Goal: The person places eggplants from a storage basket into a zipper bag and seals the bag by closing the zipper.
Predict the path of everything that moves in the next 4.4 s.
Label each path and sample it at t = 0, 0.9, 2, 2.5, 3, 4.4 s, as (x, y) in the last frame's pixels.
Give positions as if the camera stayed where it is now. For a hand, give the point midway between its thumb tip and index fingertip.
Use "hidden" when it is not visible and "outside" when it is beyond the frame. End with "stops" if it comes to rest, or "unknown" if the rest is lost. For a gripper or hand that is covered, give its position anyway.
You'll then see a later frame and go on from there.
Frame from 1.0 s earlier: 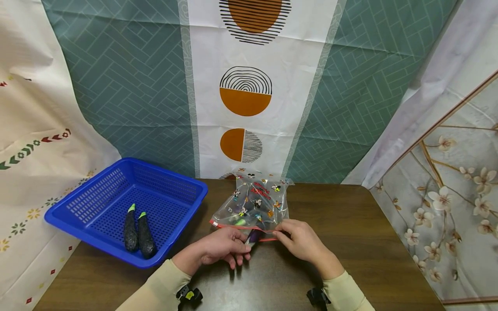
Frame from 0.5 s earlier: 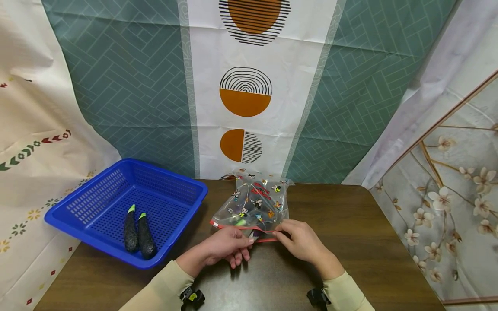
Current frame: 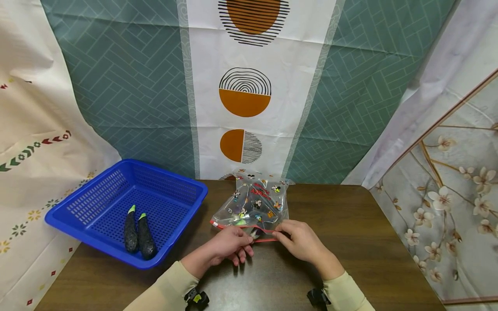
dark eggplant with green stem: (258, 220) (259, 215) (261, 210) stops
left hand: (252, 244) (257, 240) (259, 235) (259, 236) (258, 240) (207, 196)

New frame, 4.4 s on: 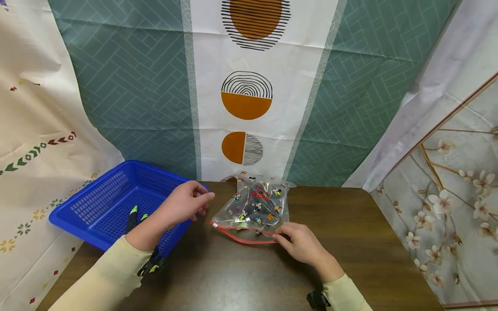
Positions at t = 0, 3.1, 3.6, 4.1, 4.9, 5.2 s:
dark eggplant with green stem: (132, 226) hidden hidden (132, 226) (141, 217) (147, 213)

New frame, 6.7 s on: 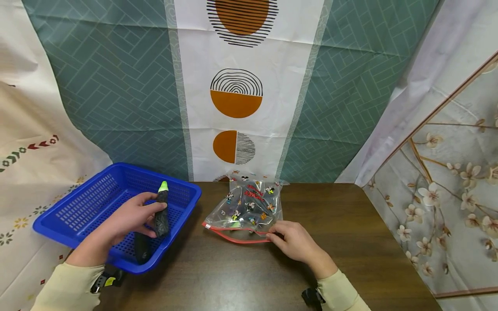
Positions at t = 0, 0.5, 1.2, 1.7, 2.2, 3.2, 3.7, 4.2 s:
dark eggplant with green stem: (161, 210) (169, 212) (185, 216) (194, 220) (204, 225) (219, 240) (223, 246) (226, 253)
left hand: (159, 201) (167, 202) (184, 206) (192, 210) (204, 215) (222, 230) (226, 237) (231, 247)

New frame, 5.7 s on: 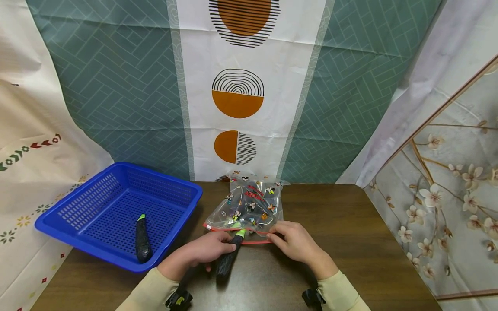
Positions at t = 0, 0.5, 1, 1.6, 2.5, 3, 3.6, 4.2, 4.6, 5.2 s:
dark eggplant with green stem: (229, 254) (232, 250) (232, 250) (233, 247) (237, 241) (238, 239) (243, 235) (245, 231) (248, 228) (251, 225)
left hand: (234, 250) (237, 245) (236, 244) (236, 242) (236, 248) (236, 248) (237, 247) (237, 250) (242, 247) (246, 243)

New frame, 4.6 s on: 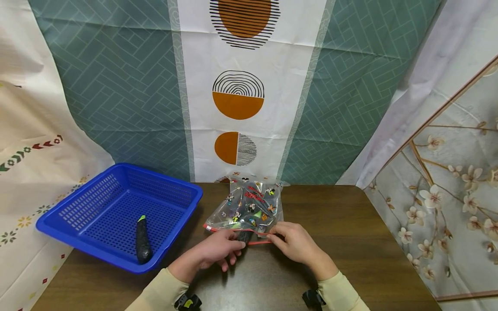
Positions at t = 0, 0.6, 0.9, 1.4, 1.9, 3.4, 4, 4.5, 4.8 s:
dark eggplant with green stem: (248, 229) (251, 226) (254, 223) (256, 220) (256, 219) stops
left hand: (242, 248) (246, 244) (249, 241) (251, 240) (252, 238) (253, 237) (250, 239) (237, 227) (224, 217)

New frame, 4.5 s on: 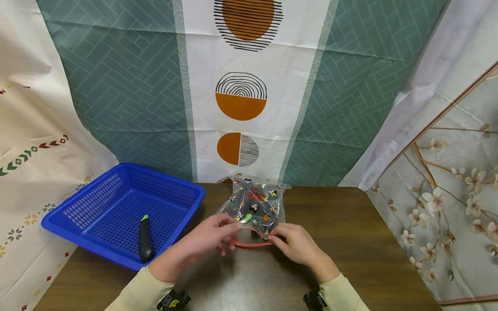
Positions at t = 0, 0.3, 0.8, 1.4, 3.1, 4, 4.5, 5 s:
dark eggplant with green stem: (145, 239) (145, 239) (145, 239) (145, 239) (145, 239) (145, 238) (149, 236) (154, 229)
left hand: (239, 228) (226, 217) (201, 199) (180, 195) (152, 227) (154, 230) stops

